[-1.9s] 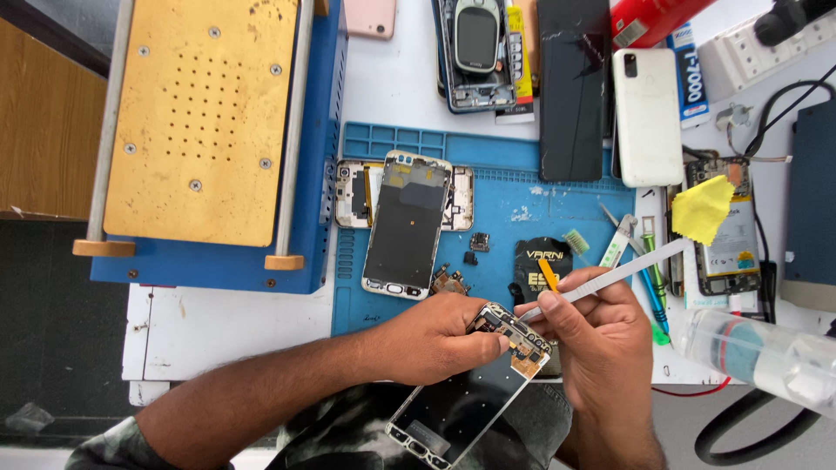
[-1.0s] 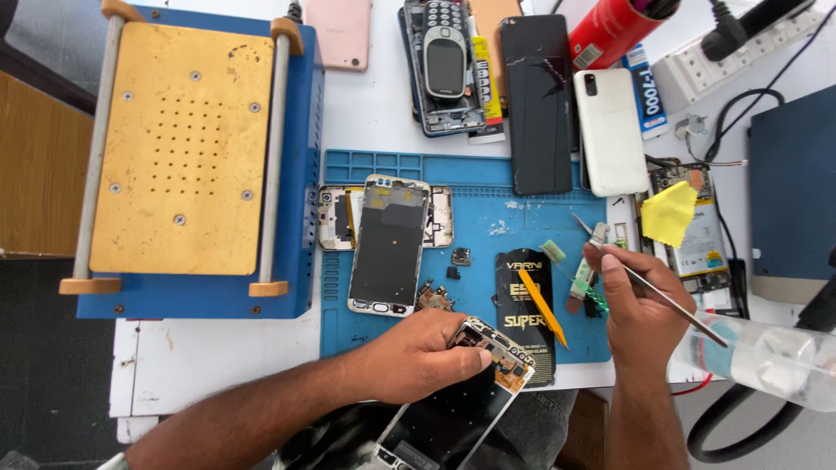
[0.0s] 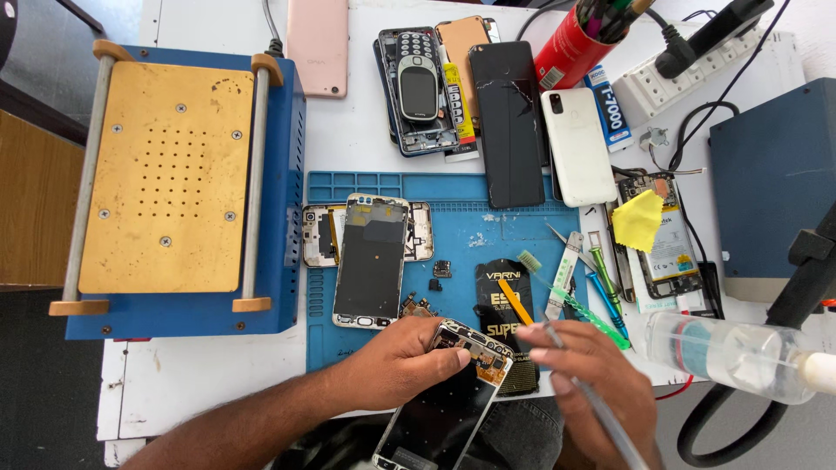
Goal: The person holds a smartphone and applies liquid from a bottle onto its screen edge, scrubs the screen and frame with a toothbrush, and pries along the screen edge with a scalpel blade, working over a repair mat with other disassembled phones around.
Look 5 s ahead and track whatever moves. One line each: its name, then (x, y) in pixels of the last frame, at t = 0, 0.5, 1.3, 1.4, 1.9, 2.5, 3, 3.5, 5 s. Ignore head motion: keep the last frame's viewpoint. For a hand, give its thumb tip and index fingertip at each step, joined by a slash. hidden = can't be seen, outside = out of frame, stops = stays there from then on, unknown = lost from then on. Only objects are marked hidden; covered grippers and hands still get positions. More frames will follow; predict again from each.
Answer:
white smartphone screen assembly: (444, 398) (445, 398) (397, 352) (393, 354) (406, 373) (440, 360) (439, 355) (434, 353) (436, 371)
metal scalpel: (594, 398) (579, 356) (565, 317) (557, 314) (571, 338) stops
green toothbrush: (576, 304) (576, 304) (576, 304) (576, 304) (576, 304) (576, 304) (576, 304) (576, 326) outside
left hand: (466, 354)/(453, 374) (463, 351)/(451, 367) (422, 289)/(489, 299) (420, 291)/(490, 303) (443, 307)/(485, 285) (444, 343)/(470, 323) (446, 348)/(483, 327) (444, 338)/(477, 312) (444, 353)/(474, 324)
right hand: (552, 367)/(538, 351) (522, 409)/(514, 363) (569, 336)/(578, 335) (570, 329)/(579, 323) (475, 359)/(482, 311) (461, 398)/(471, 315) (521, 376)/(539, 282) (537, 287)/(542, 274) outside/(804, 373)

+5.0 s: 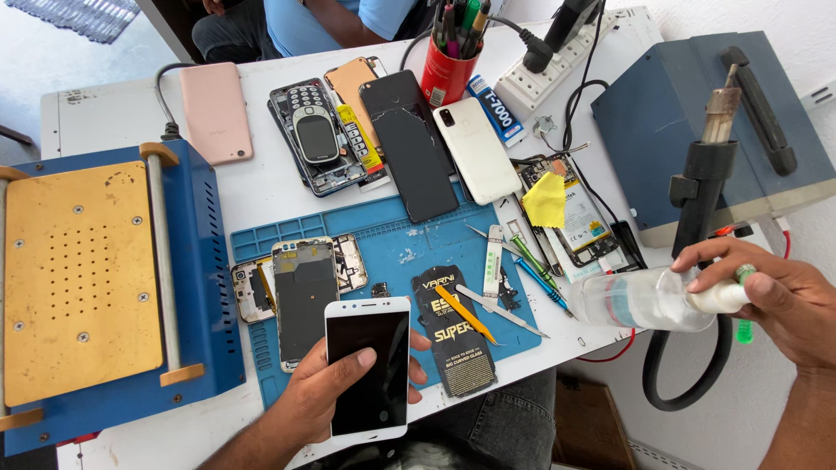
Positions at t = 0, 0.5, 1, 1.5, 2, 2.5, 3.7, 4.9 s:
white smartphone screen assembly: (368, 369) (372, 369) (366, 352) (367, 359) (368, 350) (373, 357) (377, 370) (374, 355)
green toothbrush: (745, 300) (748, 299) (613, 301) (439, 304) (459, 295) (457, 299) (463, 301) (469, 297)
left hand: (368, 350)/(400, 319) (369, 345)/(406, 320) (365, 333)/(397, 308) (373, 339)/(403, 325) (374, 338)/(399, 321) (380, 341)/(404, 327) (384, 346)/(412, 332) (378, 340)/(404, 323)
right hand: (742, 270)/(697, 287) (724, 267)/(686, 280) unknown

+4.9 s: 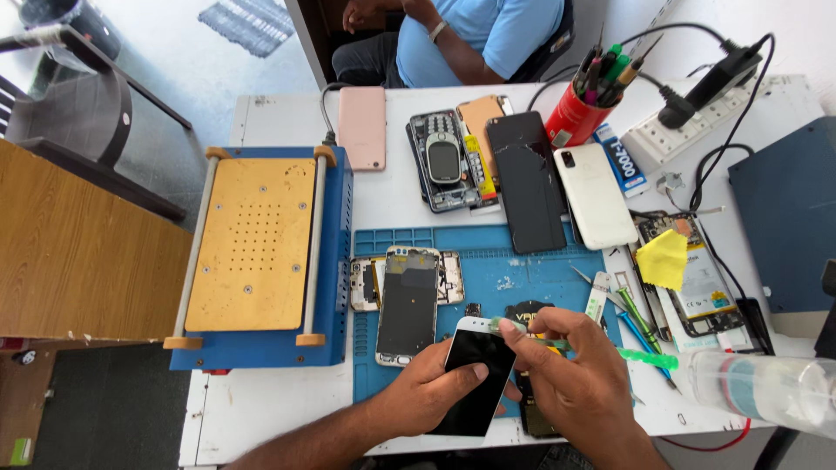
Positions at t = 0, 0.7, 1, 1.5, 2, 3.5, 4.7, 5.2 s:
green toothbrush: (583, 346) (572, 349) (574, 354) (573, 359) (577, 360) (594, 354) (603, 352) (577, 345)
right hand: (527, 358)/(503, 325) (515, 368)/(495, 332) (514, 369)/(497, 333) (529, 363)/(503, 333) (523, 365)/(501, 333) (537, 365)/(510, 331) (541, 367)/(525, 345) (521, 364)/(508, 342)

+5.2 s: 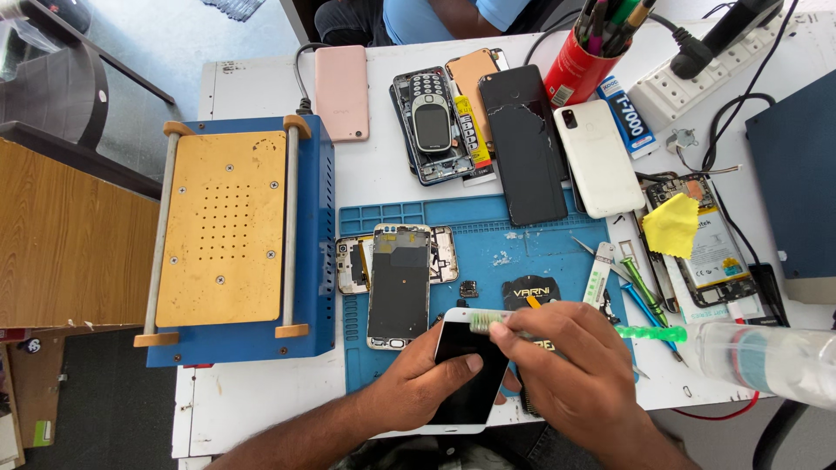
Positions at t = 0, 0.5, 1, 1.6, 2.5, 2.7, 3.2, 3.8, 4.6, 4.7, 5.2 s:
green toothbrush: (579, 329) (564, 325) (552, 304) (563, 300) (565, 316) (577, 314) (563, 314) (610, 344) (578, 321) (588, 324) (588, 327)
left hand: (475, 356)/(500, 331) (477, 351)/(503, 332) (478, 340)/(504, 316) (477, 341)/(505, 312) (486, 349)/(512, 334) (482, 346)/(510, 328) (485, 348)/(512, 329) (475, 348)/(507, 323) (482, 353)/(510, 334) (478, 353)/(507, 332) (477, 349)/(505, 325)
right hand: (517, 350)/(502, 329) (512, 346)/(499, 321) (504, 321)/(483, 294) (515, 316)/(496, 297) (520, 321)/(500, 296) (528, 317)/(507, 294) (518, 315)/(500, 292) (562, 334)/(570, 309) (513, 337)/(505, 316) (523, 339)/(516, 319) (523, 334)/(521, 310)

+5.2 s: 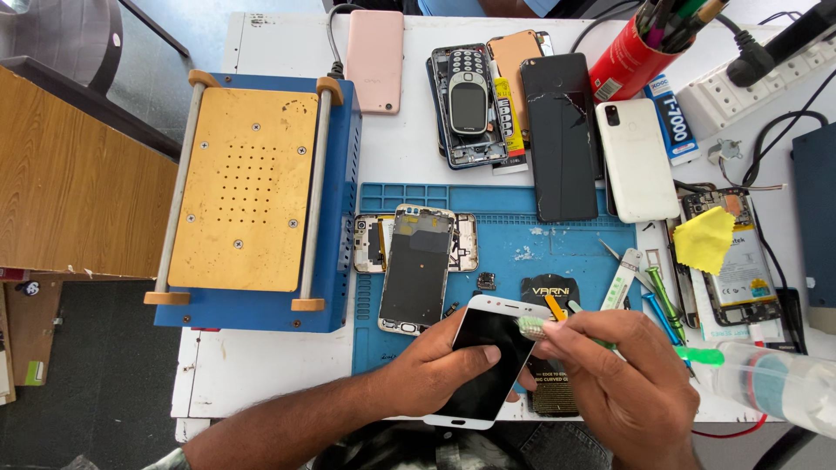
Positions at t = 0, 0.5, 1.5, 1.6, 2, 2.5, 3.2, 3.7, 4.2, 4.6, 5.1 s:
green toothbrush: (620, 343) (624, 341) (619, 343) (608, 336) (596, 332) (589, 334) (688, 343) (683, 284) (653, 332) (659, 301) (684, 289)
left hand: (496, 350)/(525, 327) (491, 348)/(519, 322) (494, 348)/(523, 323) (493, 348)/(524, 322) (494, 350)/(524, 325) (495, 350)/(526, 324) (488, 348)/(523, 321) (482, 343)/(516, 314) stops
right hand: (547, 341)/(552, 318) (551, 345)/(545, 327) (564, 337)/(570, 315) (558, 331)/(558, 313) (545, 325)/(533, 302) (544, 333)/(536, 312) (650, 320)/(657, 308) (657, 269)/(672, 248) (626, 312)/(635, 294) (641, 301)/(660, 280) (670, 276)/(684, 261)

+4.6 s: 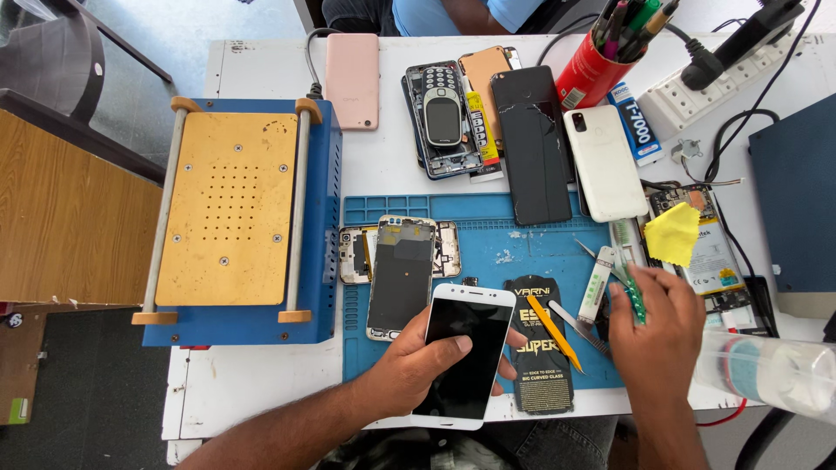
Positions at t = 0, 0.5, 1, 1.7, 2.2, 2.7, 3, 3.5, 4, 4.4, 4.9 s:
green toothbrush: (634, 290) (656, 277) (547, 389) (490, 370) (486, 375) (497, 371) (498, 371) (495, 374) (496, 372) (496, 375) (495, 383)
left hand: (468, 338)/(496, 312) (465, 336)/(493, 307) (460, 341)/(487, 311) (463, 340)/(481, 310) (461, 341)/(478, 300) (466, 349)/(484, 296) (464, 352)/(485, 293) (463, 352)/(483, 292) (462, 353)/(484, 295) (463, 354)/(486, 296) (464, 357)/(493, 302)
right hand: (617, 291)/(632, 270) (643, 266)/(654, 251) (548, 362)/(560, 327) (482, 337)/(492, 305) (480, 343)/(493, 309) (487, 336)/(498, 305) (489, 335)/(499, 306) (483, 340)/(492, 308) (485, 342)/(497, 308) (486, 345)/(497, 311) (486, 348)/(492, 314)

